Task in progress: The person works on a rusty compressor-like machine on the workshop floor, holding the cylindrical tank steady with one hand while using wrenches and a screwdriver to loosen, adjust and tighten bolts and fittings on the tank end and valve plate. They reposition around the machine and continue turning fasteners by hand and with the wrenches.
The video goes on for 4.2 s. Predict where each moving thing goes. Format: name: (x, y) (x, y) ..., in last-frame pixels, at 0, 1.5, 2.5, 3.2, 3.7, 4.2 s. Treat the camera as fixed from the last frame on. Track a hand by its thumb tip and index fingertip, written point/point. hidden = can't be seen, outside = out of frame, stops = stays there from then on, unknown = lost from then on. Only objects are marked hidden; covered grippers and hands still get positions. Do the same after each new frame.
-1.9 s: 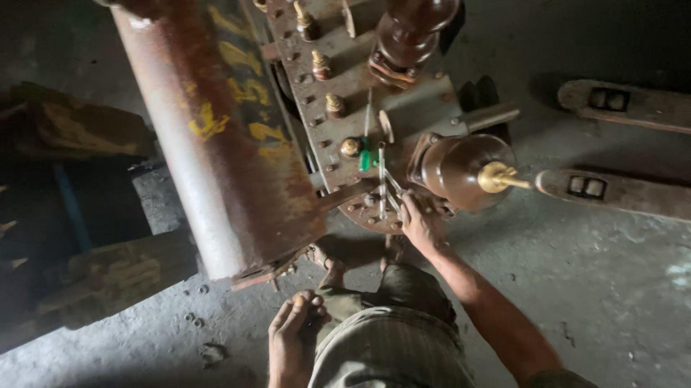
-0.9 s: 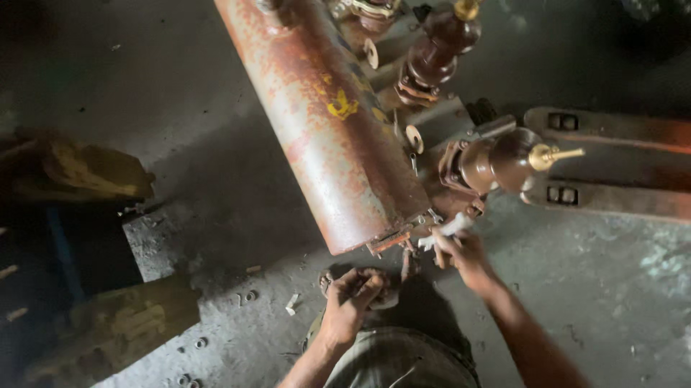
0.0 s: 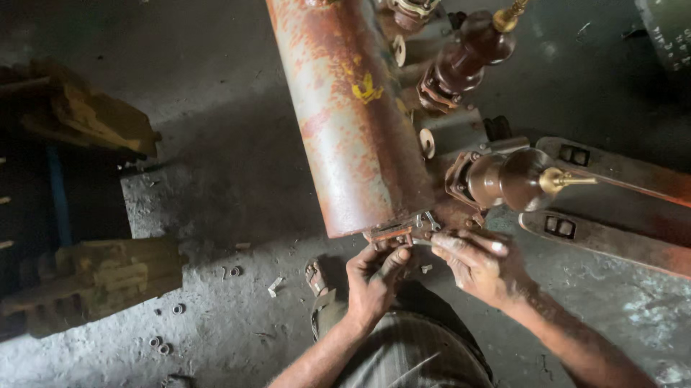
steel open-ended wrench: (434, 242) (448, 244) (431, 238) (450, 209) (443, 201) (443, 201)
left hand: (405, 252)/(407, 247) (406, 257)/(411, 249) (399, 251)/(403, 248) (371, 261)/(380, 257) (370, 263)/(373, 254) (373, 261)/(379, 256)
right hand: (437, 252)/(436, 239) (470, 250)/(485, 234) (454, 236)/(457, 233) (458, 206)/(461, 197) (428, 216)/(434, 201) (431, 223)/(433, 220)

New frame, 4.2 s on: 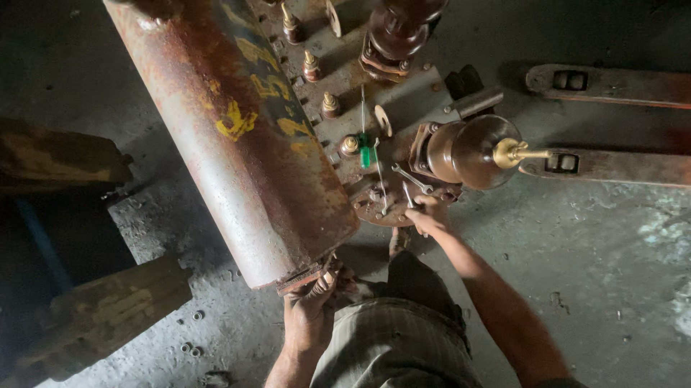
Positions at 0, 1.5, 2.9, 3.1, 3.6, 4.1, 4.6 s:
small steel open-ended wrench: (408, 195) (374, 247) (359, 249) (366, 243) (346, 260) (341, 294) (402, 275)
left hand: (327, 273)/(336, 264) (354, 258)/(361, 248) (350, 261)/(351, 255) (350, 270)/(342, 252) (301, 283)/(313, 276) (333, 271)/(351, 266) (342, 262)/(365, 250)
right hand: (400, 205)/(402, 201) (394, 257)/(375, 249) (360, 254)/(358, 249) (358, 251)/(366, 246) (334, 272)/(337, 253) (330, 308)/(353, 294) (401, 277)/(410, 265)

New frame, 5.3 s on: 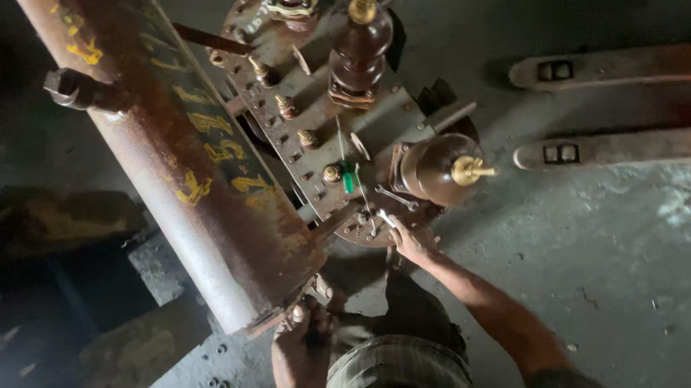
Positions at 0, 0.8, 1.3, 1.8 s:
left hand: (298, 305)/(311, 298) (305, 270)/(314, 270) (291, 290)/(298, 278) (140, 335)/(157, 320)
right hand: (382, 223)/(380, 203) (341, 228)/(331, 212) (245, 291)/(242, 275) (151, 281)/(157, 267)

